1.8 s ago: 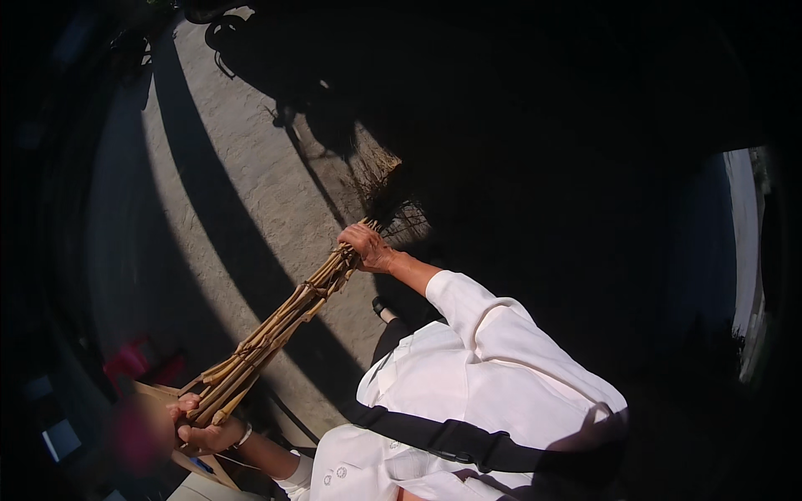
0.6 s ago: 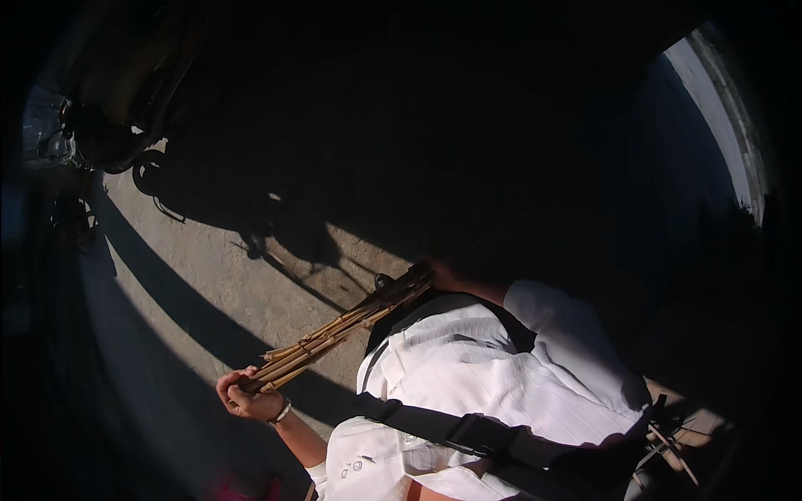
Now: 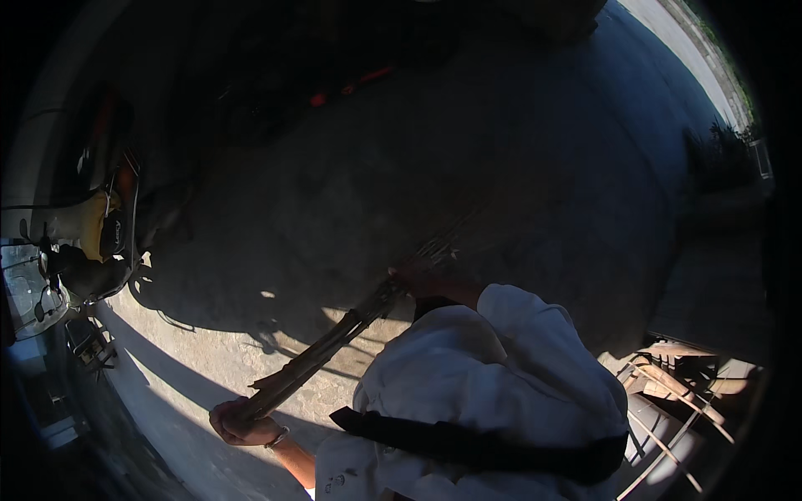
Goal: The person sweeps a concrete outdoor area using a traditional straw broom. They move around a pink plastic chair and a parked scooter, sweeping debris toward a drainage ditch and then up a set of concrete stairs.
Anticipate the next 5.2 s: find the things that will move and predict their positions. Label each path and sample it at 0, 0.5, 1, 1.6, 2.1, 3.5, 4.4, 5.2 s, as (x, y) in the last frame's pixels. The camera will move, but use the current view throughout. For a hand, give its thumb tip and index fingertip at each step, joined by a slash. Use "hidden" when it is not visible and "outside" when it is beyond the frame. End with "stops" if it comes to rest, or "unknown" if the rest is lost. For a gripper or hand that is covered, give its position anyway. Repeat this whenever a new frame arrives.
long bamboo twig broom: (370, 311) (385, 135) (417, 61) (440, 22) (396, 114) (481, 65) (562, 47) (545, 50)
left hand: (222, 422)/(227, 412) (182, 231)/(196, 224) (260, 59)/(264, 62) outside outside outside (600, 1)/(603, 5) outside
right hand: (396, 287)/(393, 280) (391, 150)/(387, 135) (429, 82)/(431, 71) (439, 48)/(452, 40) (385, 176)/(410, 186) (472, 137)/(468, 136) (544, 85)/(533, 89) (546, 56)/(532, 60)

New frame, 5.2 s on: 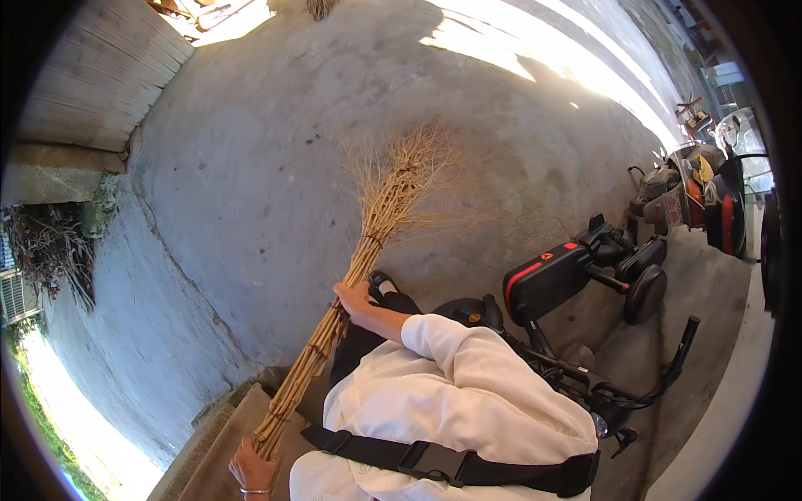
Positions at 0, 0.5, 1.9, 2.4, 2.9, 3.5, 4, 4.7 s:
long bamboo twig broom: (355, 278) (404, 273) (309, 373) (294, 396) (346, 402) (261, 457) (287, 392) (258, 315)
left hand: (278, 451)/(257, 441) (332, 390)/(315, 382) outside outside (306, 483)/(294, 478) outside (290, 494)/(276, 488) (265, 470)/(251, 469)
right hand: (341, 285)/(359, 282) (409, 245)/(419, 246) (311, 375)/(325, 364) (294, 403)/(303, 392) (367, 357)/(371, 354) (263, 457)/(271, 444) (286, 366)/(296, 361) (266, 327)/(279, 320)

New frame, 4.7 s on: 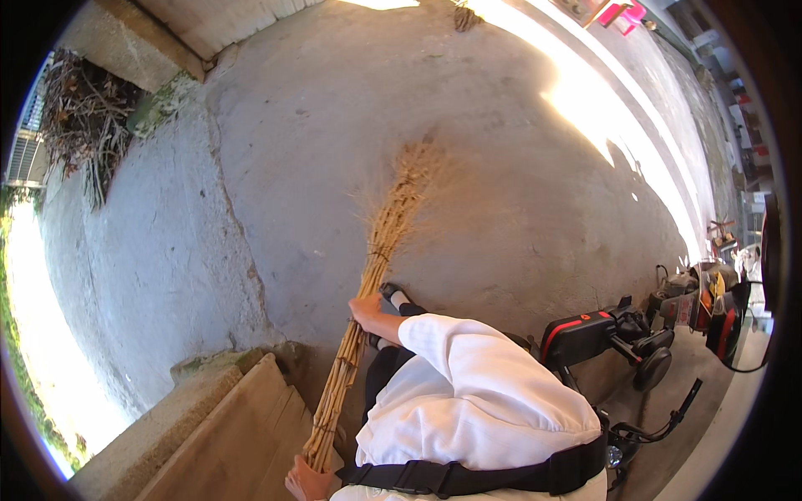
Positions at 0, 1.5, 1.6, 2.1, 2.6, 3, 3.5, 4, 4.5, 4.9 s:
long bamboo twig broom: (368, 288) (583, 196) (567, 189) (526, 176) (596, 133) (547, 142) (569, 98) (483, 152) (551, 146) (482, 195)
left hand: (327, 464)/(308, 461) (546, 201)/(546, 189) (535, 218)/(532, 204) (470, 329)/(457, 316) (581, 157)/(574, 149) (558, 271)/(550, 265) (584, 140)/(579, 133) (614, 318)/(608, 325) (571, 238)/(562, 233) (598, 310)/(591, 318)
right hand: (356, 303)/(370, 300) (572, 197)/(570, 202) (556, 189)/(555, 194) (504, 187)/(509, 190) (586, 132)/(585, 136) (546, 146)/(548, 148) (552, 100)/(554, 103) (503, 158)/(499, 159) (533, 140)/(536, 143) (456, 203)/(460, 200)

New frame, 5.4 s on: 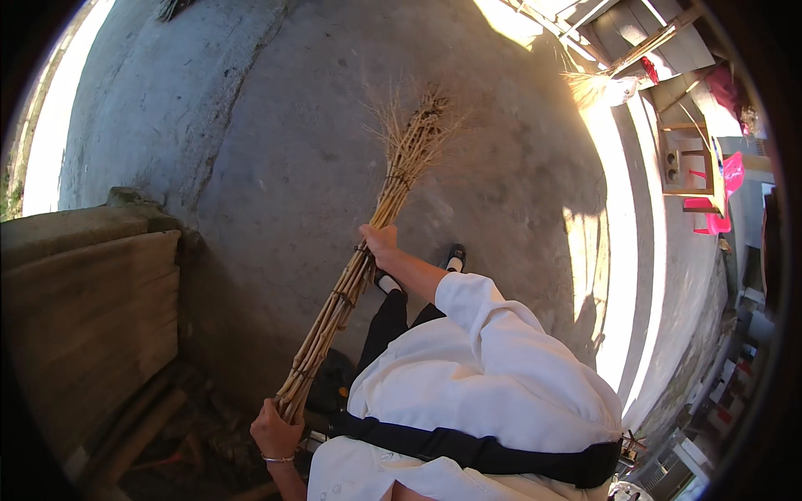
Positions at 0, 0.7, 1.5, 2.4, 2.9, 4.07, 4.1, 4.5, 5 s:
long bamboo twig broom: (363, 259) (310, 223) (307, 227) (168, 211) (298, 134) (246, 93) (254, 85) (362, 18) (261, 32)
left hand: (298, 411)/(279, 406) (196, 319)/(182, 306) (182, 286)/(176, 269) (151, 373)/(140, 367) (186, 209)/(177, 201) (191, 232)/(173, 231) (191, 213)/(174, 212) (262, 43)/(256, 39) (249, 57)/(226, 58)
right hand: (366, 228)/(374, 234) (333, 206)/(334, 213) (345, 211)/(351, 217) (161, 218)/(170, 224) (334, 122)/(341, 128) (245, 99)/(254, 102) (258, 88)/(266, 91) (389, 32)/(393, 35) (259, 50)/(268, 51)

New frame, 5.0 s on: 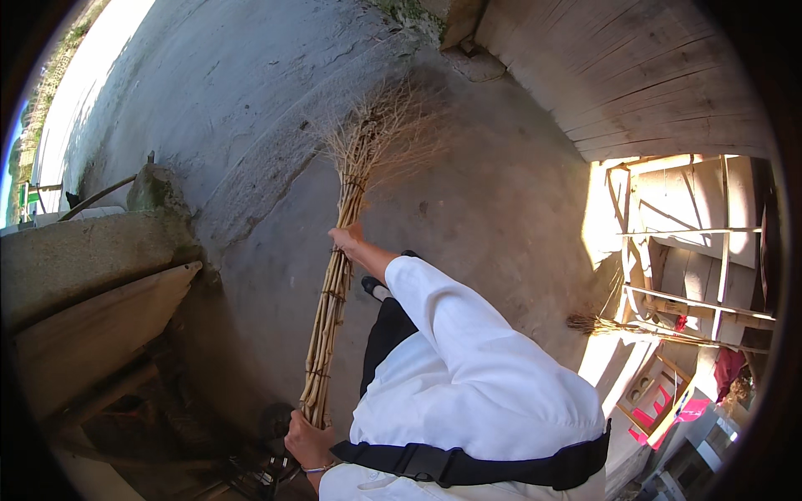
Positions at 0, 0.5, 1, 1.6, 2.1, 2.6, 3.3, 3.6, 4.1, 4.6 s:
long bamboo twig broom: (340, 261) (340, 308) (248, 325) (359, 220) (285, 151) (260, 151) (255, 195) (334, 245) (502, 273) (417, 103)
left hand: (321, 422)/(302, 422) (302, 468)/(284, 466) (287, 473)/(269, 475) (236, 294)/(224, 290) (187, 260)/(173, 250) (204, 328)/(185, 326) (385, 339)/(356, 356) (522, 355)/(497, 401) (756, 311)/(757, 324) (675, 178)/(663, 178)
right hand: (332, 237)/(341, 239) (336, 298)/(346, 299) (245, 301)/(253, 297) (398, 191)/(401, 195) (307, 143)/(315, 147) (261, 158)/(273, 158) (232, 171)/(244, 181) (302, 233)/(312, 232) (486, 290)/(489, 285) (380, 132)/(387, 131)

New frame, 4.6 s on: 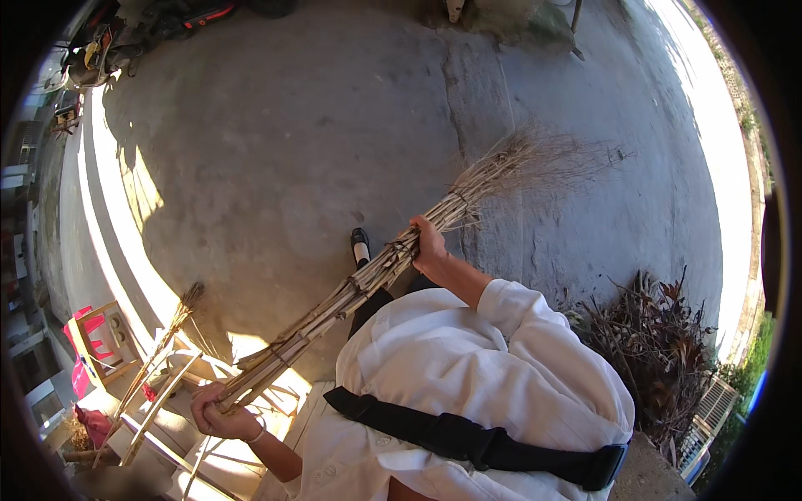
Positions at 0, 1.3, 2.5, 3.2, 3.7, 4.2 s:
long bamboo twig broom: (395, 257) (427, 252) (362, 116) (497, 70) (521, 110) (499, 117)
left hand: (207, 405)/(213, 395) (231, 376)/(240, 375) (166, 327)/(174, 317) (366, 96)/(369, 100) (392, 85)/(399, 86) (328, 132)/(336, 135)
right hand: (410, 219)/(408, 226) (440, 214)/(438, 221) (363, 106)/(361, 114) (485, 74)/(483, 81) (522, 117)/(518, 122) (498, 120)/(496, 126)

